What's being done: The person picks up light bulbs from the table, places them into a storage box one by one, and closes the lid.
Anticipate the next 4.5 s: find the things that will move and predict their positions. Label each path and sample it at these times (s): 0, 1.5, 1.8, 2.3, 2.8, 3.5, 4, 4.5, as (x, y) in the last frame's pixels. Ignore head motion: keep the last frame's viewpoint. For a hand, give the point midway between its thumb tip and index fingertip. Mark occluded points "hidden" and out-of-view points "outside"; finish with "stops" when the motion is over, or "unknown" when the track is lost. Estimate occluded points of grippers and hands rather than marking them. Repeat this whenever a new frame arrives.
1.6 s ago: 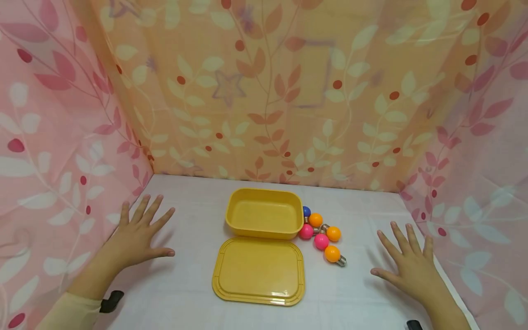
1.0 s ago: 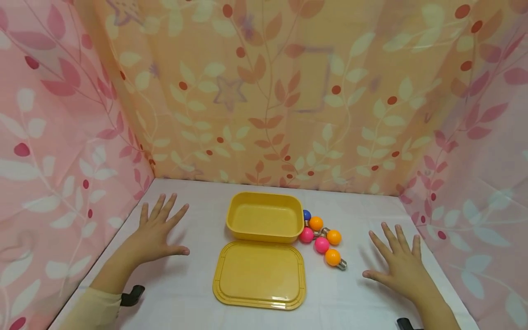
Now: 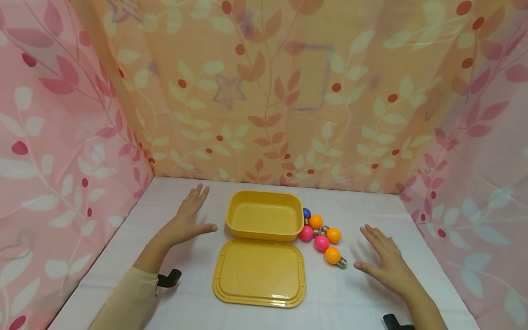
orange light bulb: (333, 257) (333, 257) (333, 257) (333, 257) (333, 256) (335, 251) (333, 241) (325, 225)
left hand: (211, 210) (228, 214) stops
right hand: (358, 247) (349, 255) (345, 259) (342, 263) (340, 263) (344, 255) (342, 244) (333, 225)

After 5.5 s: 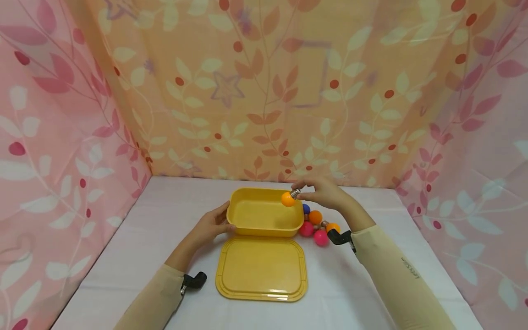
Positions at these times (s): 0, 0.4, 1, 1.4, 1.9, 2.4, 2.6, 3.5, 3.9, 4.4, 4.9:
orange light bulb: (290, 198) (274, 197) (250, 204) (244, 210) (244, 210) (241, 204) stops
right hand: (293, 196) (275, 192) (249, 198) (243, 203) (243, 202) (246, 195) (249, 194) (262, 203) (270, 209) (286, 220) (301, 226)

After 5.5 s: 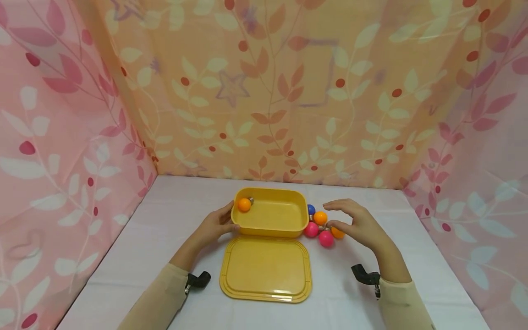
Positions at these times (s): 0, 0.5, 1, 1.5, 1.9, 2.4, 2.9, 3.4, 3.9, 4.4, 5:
orange light bulb: (337, 233) (337, 233) (337, 233) (337, 233) (339, 230) (339, 231) (343, 225) (342, 218) (338, 207) (323, 193) (295, 189)
right hand: (326, 218) (336, 219) (341, 227) (340, 231) (339, 231) (339, 231) (344, 226) (344, 220) (340, 208) (325, 195) (295, 189)

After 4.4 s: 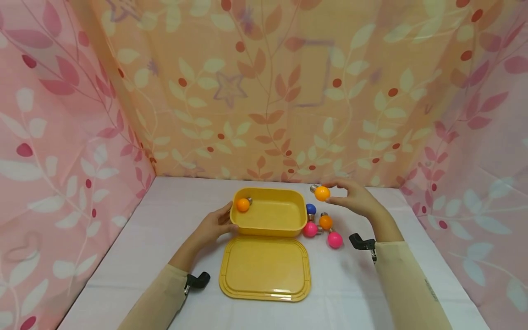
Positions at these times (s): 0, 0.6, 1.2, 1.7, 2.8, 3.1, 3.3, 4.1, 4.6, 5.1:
orange light bulb: (321, 192) (293, 188) (274, 190) (262, 196) (260, 209) (263, 203) stops
right hand: (323, 194) (293, 188) (275, 190) (262, 196) (258, 204) (261, 199) (263, 196) (277, 198) (287, 205) (302, 213)

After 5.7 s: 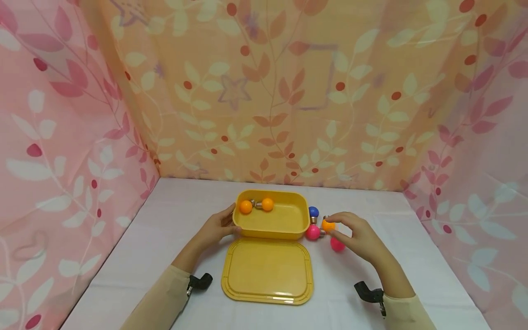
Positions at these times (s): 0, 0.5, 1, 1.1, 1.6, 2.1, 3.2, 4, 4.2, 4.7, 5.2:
pink light bulb: (337, 244) (337, 244) (337, 244) (337, 244) (337, 244) (338, 241) (339, 240) (344, 228) (343, 226) (338, 219) (323, 212)
right hand: (327, 230) (341, 237) (343, 241) (342, 241) (340, 243) (339, 243) (339, 243) (346, 231) (345, 229) (340, 222) (324, 214)

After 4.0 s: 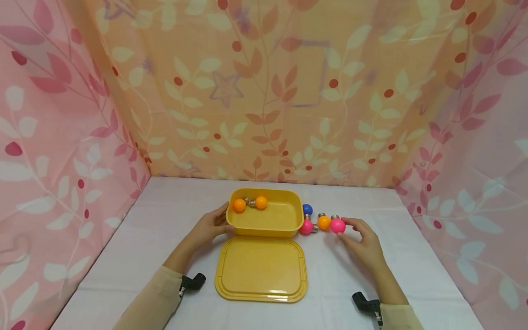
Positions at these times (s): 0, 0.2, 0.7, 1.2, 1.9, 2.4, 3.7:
pink light bulb: (337, 225) (337, 224) (331, 216) (317, 210) (290, 199) (271, 191) (245, 206)
right hand: (340, 229) (339, 227) (334, 220) (318, 212) (289, 200) (270, 193) (244, 206)

